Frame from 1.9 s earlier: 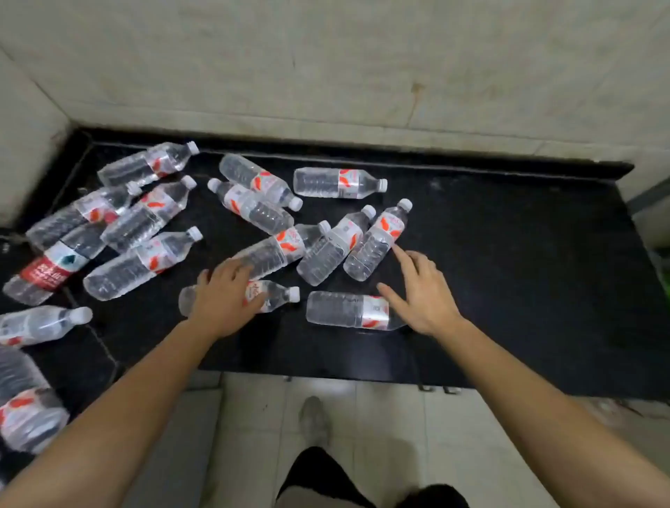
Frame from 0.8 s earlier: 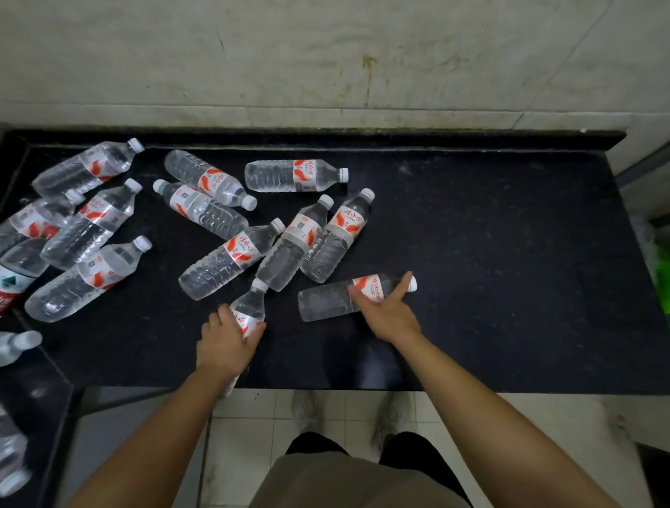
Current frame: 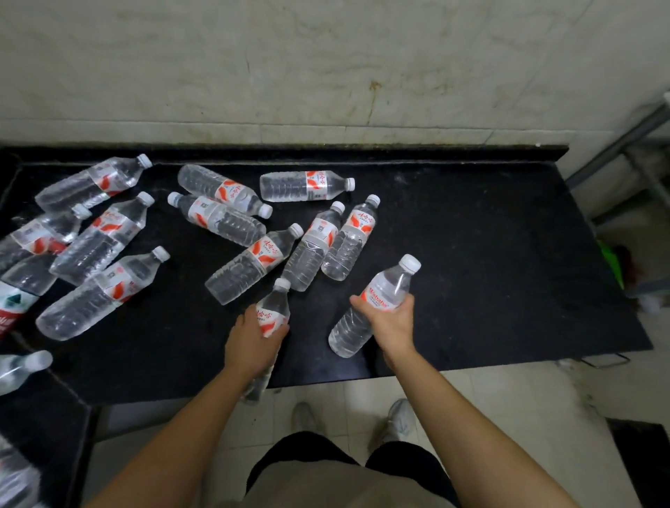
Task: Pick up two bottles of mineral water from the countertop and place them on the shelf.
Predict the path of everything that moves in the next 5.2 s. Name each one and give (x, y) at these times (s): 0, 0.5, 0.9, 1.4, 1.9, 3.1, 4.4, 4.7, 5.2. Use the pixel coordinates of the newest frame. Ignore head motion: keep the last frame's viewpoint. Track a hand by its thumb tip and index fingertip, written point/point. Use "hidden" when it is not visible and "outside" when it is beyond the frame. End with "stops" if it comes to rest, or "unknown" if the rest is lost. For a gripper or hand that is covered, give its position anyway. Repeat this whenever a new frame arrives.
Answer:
clear water bottle with red-white label: (266, 337) (356, 283) outside outside outside outside outside stops
clear water bottle with red-white label: (374, 307) (484, 298) outside outside outside outside outside stops
left hand: (288, 322)/(260, 307) (375, 279)/(339, 246) outside/(641, 258) outside outside outside outside outside outside
right hand: (350, 299)/(384, 293) (463, 267)/(479, 259) outside outside outside outside outside outside outside

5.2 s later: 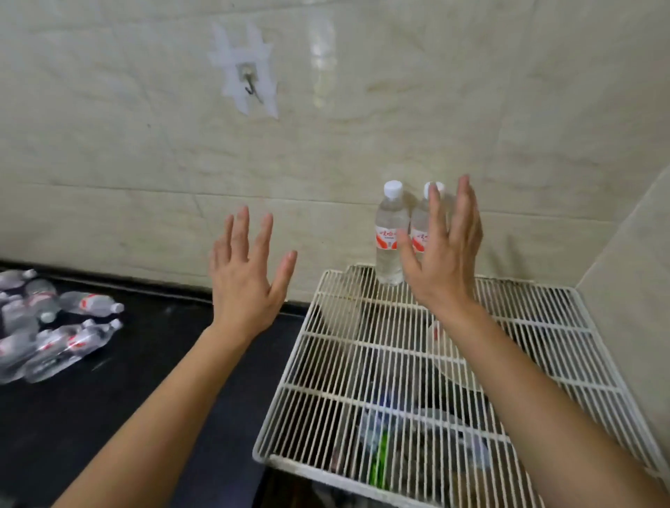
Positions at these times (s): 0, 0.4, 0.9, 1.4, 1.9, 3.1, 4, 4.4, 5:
clear water bottle with red-white label: (15, 349) (15, 349) (15, 349) (15, 349) (15, 349) outside outside (134, 500) (395, 337)
clear water bottle with red-white label: (71, 351) (71, 351) (71, 351) (71, 351) (69, 347) (42, 385) outside outside (541, 434)
left hand: (289, 254)/(266, 217) (7, 385)/outside outside outside outside outside/(0, 342) outside outside/(190, 454) (408, 332)/(414, 297)
right hand: (404, 227)/(437, 187) (147, 317)/(168, 258) outside outside (38, 345)/(96, 342) (17, 377)/(54, 381) outside outside (511, 402)/(537, 415)

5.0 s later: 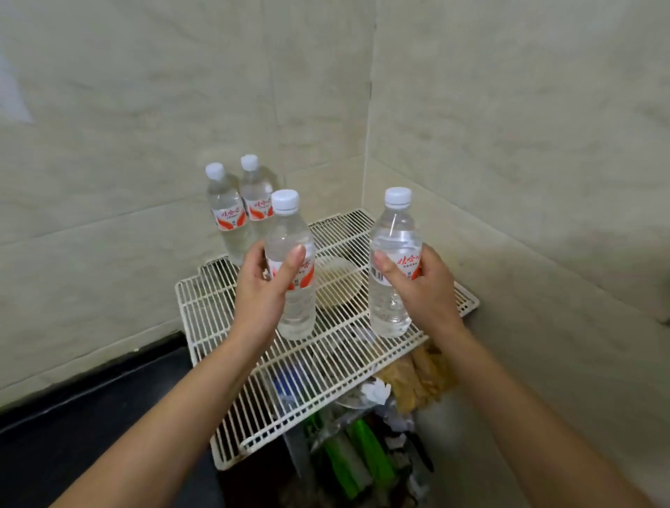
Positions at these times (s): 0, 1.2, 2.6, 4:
clear water bottle with red-white label: (291, 267) (300, 231) (290, 194) hidden
clear water bottle with red-white label: (394, 264) (361, 205) (321, 177) hidden
left hand: (303, 247)/(288, 232) (297, 197)/(291, 182) (290, 162)/(276, 140) unknown
right hand: (375, 254)/(387, 256) (344, 178)/(344, 176) (305, 153)/(306, 132) unknown

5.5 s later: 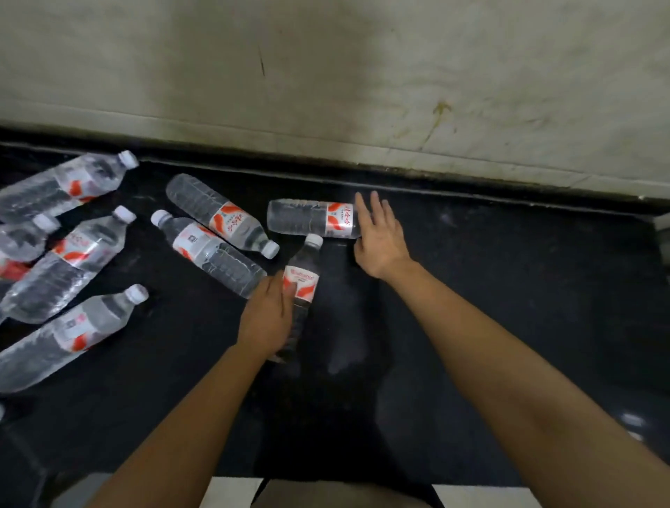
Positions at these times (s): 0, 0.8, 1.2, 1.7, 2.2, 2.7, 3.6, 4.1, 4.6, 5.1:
clear water bottle with red-white label: (296, 293) (285, 295) (314, 283) (304, 295) (543, 337) outside outside outside outside outside
clear water bottle with red-white label: (319, 219) (374, 279) (418, 304) (402, 319) outside outside outside outside outside outside
left hand: (296, 282)/(286, 276) (318, 299)/(277, 258) (331, 313)/(323, 250) (340, 307)/(297, 274) outside outside outside outside outside outside
right hand: (359, 243)/(363, 196) (388, 330)/(407, 294) (430, 292)/(441, 261) (386, 321)/(425, 281) outside outside outside outside outside outside

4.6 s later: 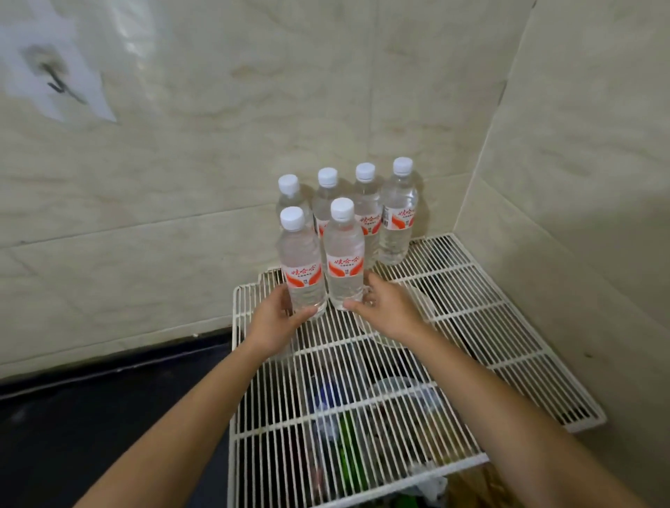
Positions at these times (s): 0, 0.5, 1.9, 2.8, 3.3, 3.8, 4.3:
clear water bottle with red-white label: (301, 266) (299, 252) hidden hidden hidden hidden hidden
clear water bottle with red-white label: (344, 256) (337, 243) hidden hidden hidden hidden hidden
left hand: (317, 311)/(302, 286) (315, 293)/(302, 272) unknown
right hand: (340, 304)/(350, 270) (336, 289)/(350, 256) outside outside outside outside outside

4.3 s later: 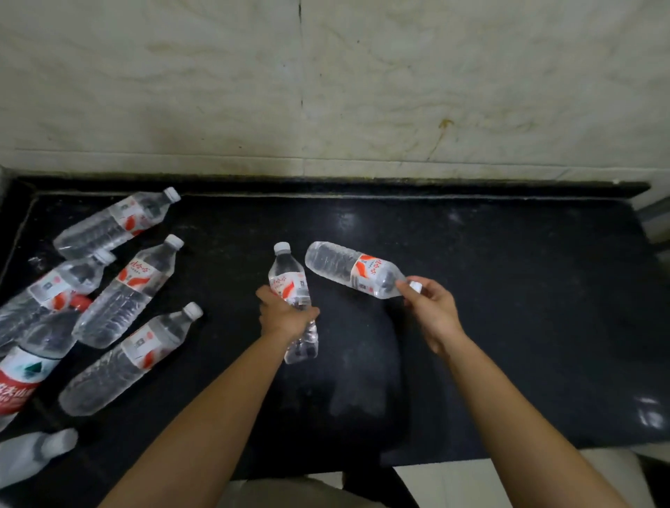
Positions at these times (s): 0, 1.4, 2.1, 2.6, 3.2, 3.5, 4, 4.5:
clear water bottle with red-white label: (293, 303) (337, 332) outside outside outside outside outside outside
clear water bottle with red-white label: (360, 270) (430, 383) outside hidden outside outside outside outside
left hand: (318, 310)/(276, 293) (356, 306)/(336, 284) outside outside outside outside outside outside
right hand: (395, 284)/(401, 282) (436, 360)/(470, 331) outside outside outside outside outside outside

